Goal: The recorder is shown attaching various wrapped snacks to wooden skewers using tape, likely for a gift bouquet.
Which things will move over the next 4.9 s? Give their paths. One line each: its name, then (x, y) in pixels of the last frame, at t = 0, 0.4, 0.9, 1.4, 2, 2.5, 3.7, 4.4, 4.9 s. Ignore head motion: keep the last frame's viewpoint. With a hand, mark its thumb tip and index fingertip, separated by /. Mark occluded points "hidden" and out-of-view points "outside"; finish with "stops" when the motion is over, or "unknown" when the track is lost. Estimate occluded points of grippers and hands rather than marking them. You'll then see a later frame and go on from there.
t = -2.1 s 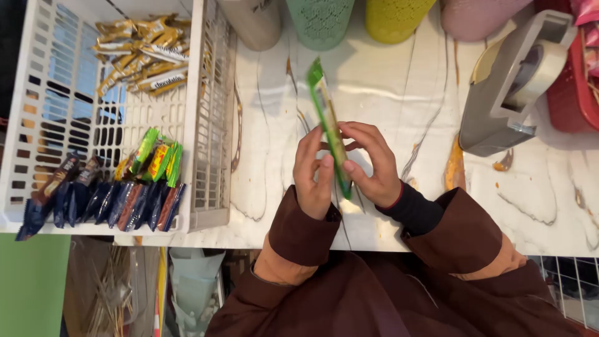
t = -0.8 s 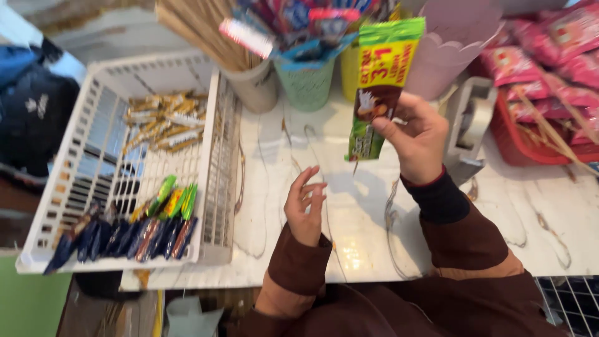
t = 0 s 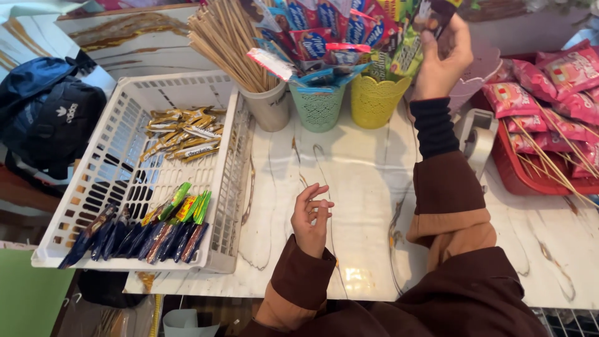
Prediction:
green Sari Gandum snack packet on a skewer: (429, 21) (425, 16) (407, 23) (398, 48) (395, 52) (392, 44) hidden hidden hidden
green Sari Gandum snack packet: (174, 202) (174, 202) (174, 202) (174, 202) (174, 202) (174, 202) (165, 217) (257, 171) (296, 173)
left hand: (326, 202)/(318, 186) (327, 202)/(321, 187) (326, 204)/(320, 188) (326, 200)/(321, 186) (322, 202)/(318, 188) (316, 198)/(311, 184) (269, 210)/(266, 203) (264, 209)/(278, 196) (296, 211)/(286, 191)
right hand: (424, 32)/(441, 11) (430, 18)/(437, 6) (414, 27)/(420, 11) (408, 63)/(417, 40) (396, 57)/(411, 38) (408, 49)/(420, 27) (203, 199)/(184, 199) (292, 131)/(295, 113) (310, 139)/(300, 120)

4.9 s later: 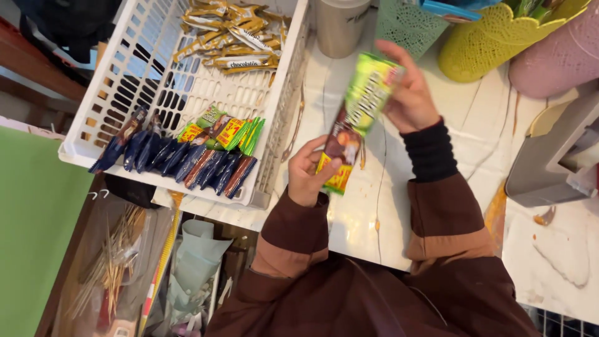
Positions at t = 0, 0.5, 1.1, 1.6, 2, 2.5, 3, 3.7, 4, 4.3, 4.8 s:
green Sari Gandum snack packet: (357, 122) (335, 104) (325, 122) (318, 125) (322, 127) (322, 125) (320, 107) (344, 96) (335, 93) (342, 92) (374, 104)
wooden skewer: hidden hidden hidden hidden hidden hidden (381, 66) (364, 137) (360, 136) (360, 140) (381, 157)
left hand: (339, 163)/(332, 137) (339, 150)/(312, 118) (333, 161)/(319, 122) (321, 146)/(315, 124) (321, 147)/(315, 125) (319, 145)/(314, 123) (322, 131)/(312, 108) (361, 123)/(344, 96) (358, 122)/(336, 92) (362, 124)/(340, 92) (383, 140)/(369, 102)
right hand: (387, 83)/(381, 54) (343, 107)/(340, 87) (336, 120)/(333, 96) (342, 103)/(334, 86) outside outside (376, 93)/(383, 78) (366, 142)/(371, 138) (364, 145)/(364, 140) (367, 147)/(363, 144) (408, 169)/(405, 166)

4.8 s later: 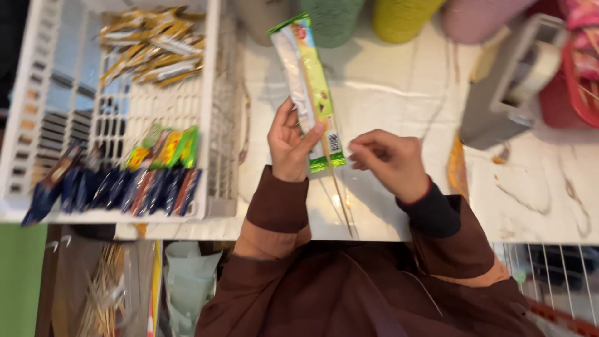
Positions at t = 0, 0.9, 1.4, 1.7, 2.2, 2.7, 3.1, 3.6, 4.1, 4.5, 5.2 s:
green Sari Gandum snack packet: (309, 92) (395, 108) (386, 106) (382, 104) (378, 102) (377, 102) (375, 100) (364, 94) (362, 92) (366, 97) (360, 103)
wooden skewer: (327, 145) (393, 163) (385, 160) (383, 157) (381, 156) (379, 154) (378, 151) (370, 146) (366, 146) (364, 150) (361, 154)
piece of clear tape: hidden (535, 118) (538, 117) (541, 117) (524, 129) (519, 129) (468, 126) (377, 120) (364, 114) stops
left hand: (322, 128)/(301, 92) (399, 139)/(388, 101) (391, 136)/(379, 100) (387, 134)/(375, 99) (385, 133)/(372, 99) (383, 133)/(371, 99) (381, 133)/(367, 96) (370, 131)/(354, 92) (366, 132)/(351, 92) (365, 129)/(354, 97) (362, 133)/(349, 105)
right hand: (355, 150)/(352, 147) (546, 124)/(543, 117) (540, 129)/(539, 131) (544, 132)/(543, 137) (522, 137)/(514, 148) (519, 134)/(520, 125) (503, 142)/(511, 128) (436, 110)/(382, 121) (414, 106)/(363, 116) (421, 108)/(367, 121) (393, 110)/(424, 46)

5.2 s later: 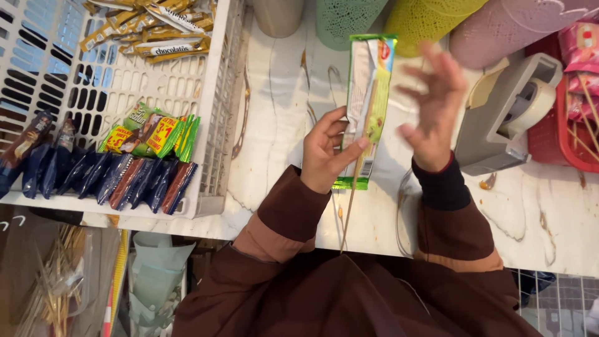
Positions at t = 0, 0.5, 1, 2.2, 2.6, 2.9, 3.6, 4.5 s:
green Sari Gandum snack packet: (364, 110) (362, 109) (359, 112) (357, 115) (347, 118) (356, 119) (365, 113) (361, 124)
wooden skewer: (358, 164) (359, 162) (359, 165) (355, 165) (346, 167) (349, 168) (364, 165) (357, 171)
left hand: (363, 143)/(351, 110) (363, 145)/(351, 108) (359, 148)/(346, 110) (352, 141)/(346, 117) (339, 128)/(337, 119) (353, 132)/(346, 118) (366, 149)/(353, 112) (361, 139)/(353, 123)
right hand: (402, 125)/(443, 62) (369, 120)/(377, 114) (364, 124)/(405, 89) (363, 131)/(398, 101) (350, 144)/(378, 113) (358, 139)/(393, 108) (374, 131)/(405, 98) (369, 137)/(404, 107)

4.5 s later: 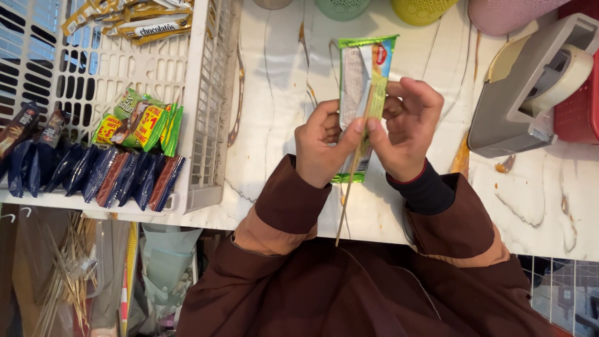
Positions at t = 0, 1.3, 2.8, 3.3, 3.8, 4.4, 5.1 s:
green Sari Gandum snack packet: (360, 108) (372, 106) (351, 113) (365, 99) (348, 73) outside outside
wooden skewer: (356, 159) (366, 159) (345, 160) (362, 154) (365, 124) (484, 70) hidden
left hand: (360, 124)/(352, 105) (365, 138)/(358, 89) (348, 113)/(347, 108) (361, 126)/(354, 78) (363, 133)/(329, 55) (349, 104)/(359, 86) (329, 88)/(335, 79)
right hand: (369, 121)/(407, 87) (388, 105)/(423, 74) (360, 125)/(379, 92) (374, 119)/(400, 76) (363, 131)/(370, 91) (554, 4)/outside outside

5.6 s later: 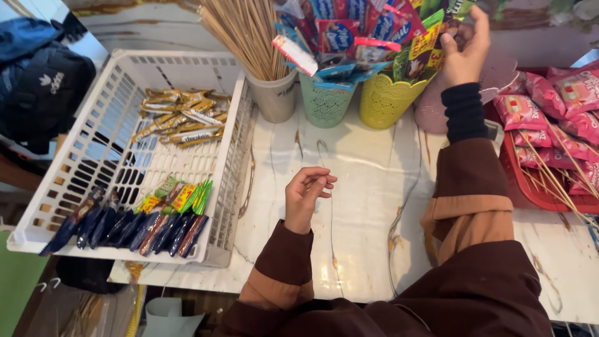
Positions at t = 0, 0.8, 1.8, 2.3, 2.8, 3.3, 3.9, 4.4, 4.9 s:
green Sari Gandum snack packet: (180, 197) (180, 197) (163, 204) (174, 191) (279, 180) (296, 158) (322, 136) (299, 148) (274, 149)
left hand: (323, 179)/(327, 173) (309, 172)/(313, 166) (277, 175)/(276, 166) (278, 167)/(276, 164) (213, 192)/(237, 147) (252, 166)/(249, 150) (298, 186)/(303, 169) (275, 170)/(288, 162) (279, 172)/(273, 155)
right hand: (444, 35)/(466, 5) (405, 51)/(413, 44) (190, 200)/(196, 189) (190, 177)/(195, 171) (327, 160)/(328, 160) (344, 144)/(330, 123) (359, 147)/(346, 90) (304, 175)/(296, 158) (295, 147)/(286, 138)

